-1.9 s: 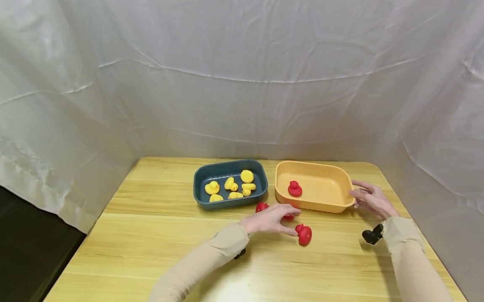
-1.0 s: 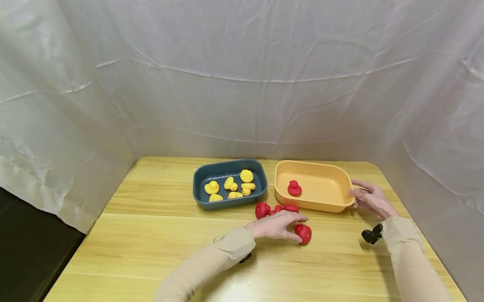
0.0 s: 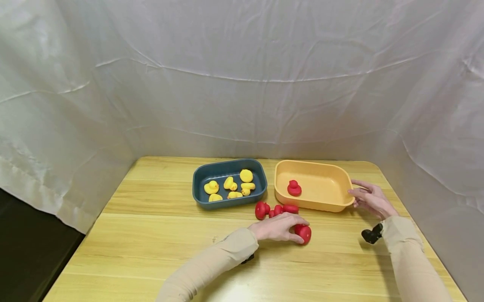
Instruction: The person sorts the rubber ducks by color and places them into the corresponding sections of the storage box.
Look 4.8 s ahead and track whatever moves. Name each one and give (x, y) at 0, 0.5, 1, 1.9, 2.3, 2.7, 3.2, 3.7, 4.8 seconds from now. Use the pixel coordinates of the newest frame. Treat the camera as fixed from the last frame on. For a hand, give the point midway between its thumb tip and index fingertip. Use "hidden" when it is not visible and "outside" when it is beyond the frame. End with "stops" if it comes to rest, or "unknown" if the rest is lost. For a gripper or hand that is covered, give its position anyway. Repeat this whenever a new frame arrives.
red rubber duck: (304, 234) (304, 234) (305, 235) (301, 222) (300, 212) (295, 198) (288, 183) (289, 178) (291, 183)
left hand: (308, 234) (308, 234) (308, 235) (305, 223) (302, 210) (297, 198) (289, 183) (291, 177) (292, 181)

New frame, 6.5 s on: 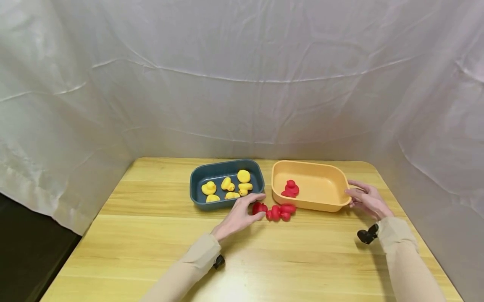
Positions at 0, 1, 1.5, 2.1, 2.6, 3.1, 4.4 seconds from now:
red rubber duck: (259, 210) (259, 210) (259, 211) (257, 215) (257, 218) (258, 221) (260, 222)
left hand: (267, 204) (264, 209) (263, 210) (263, 211) (261, 214) stops

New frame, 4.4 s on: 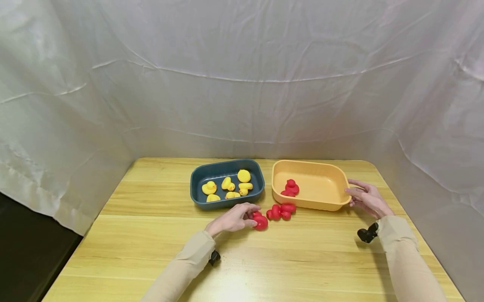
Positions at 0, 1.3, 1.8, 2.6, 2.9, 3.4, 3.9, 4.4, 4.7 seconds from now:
red rubber duck: (260, 221) (257, 203) (259, 196) (263, 181) (268, 179) (281, 179) (289, 181) (295, 183) (298, 184)
left hand: (260, 216) (259, 202) (260, 195) (265, 181) (270, 178) (282, 179) (290, 180) (297, 182) (300, 182)

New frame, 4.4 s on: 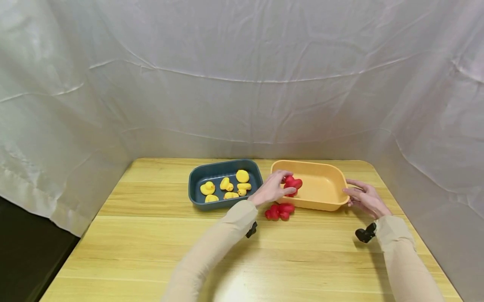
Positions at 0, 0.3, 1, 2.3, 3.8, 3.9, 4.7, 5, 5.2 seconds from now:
red rubber duck: (293, 183) (297, 184) (302, 187) (330, 197) stops
left hand: (296, 182) (299, 183) (304, 186) (284, 209) (276, 213) (276, 213) (274, 211) stops

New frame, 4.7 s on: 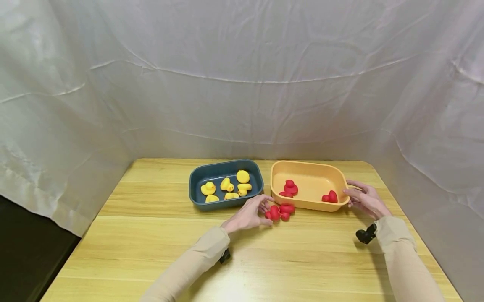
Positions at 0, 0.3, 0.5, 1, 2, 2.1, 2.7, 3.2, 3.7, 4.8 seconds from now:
red rubber duck: (273, 213) (274, 209) (276, 206) (279, 199) (292, 190) (293, 190) (302, 189) (304, 191) (318, 197) (318, 197)
left hand: (275, 211) (275, 210) (276, 209) (280, 201) (294, 192) (295, 191) (304, 190) (306, 191) (300, 199) (286, 214)

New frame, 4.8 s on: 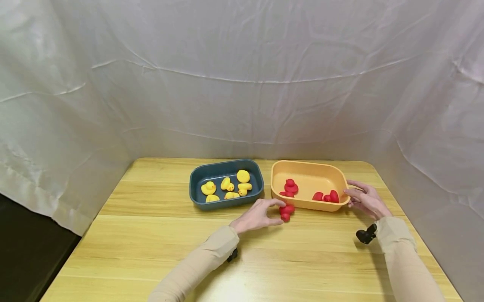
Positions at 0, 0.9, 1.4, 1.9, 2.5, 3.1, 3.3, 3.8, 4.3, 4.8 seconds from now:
red rubber duck: (287, 212) (284, 217) (284, 219) (284, 220) (286, 218) (286, 212) (288, 208) (291, 194) (297, 187) (299, 184)
left hand: (286, 214) (288, 217) (288, 217) (288, 219) (289, 218) (289, 213) (290, 208) (294, 196) (300, 187) (303, 182)

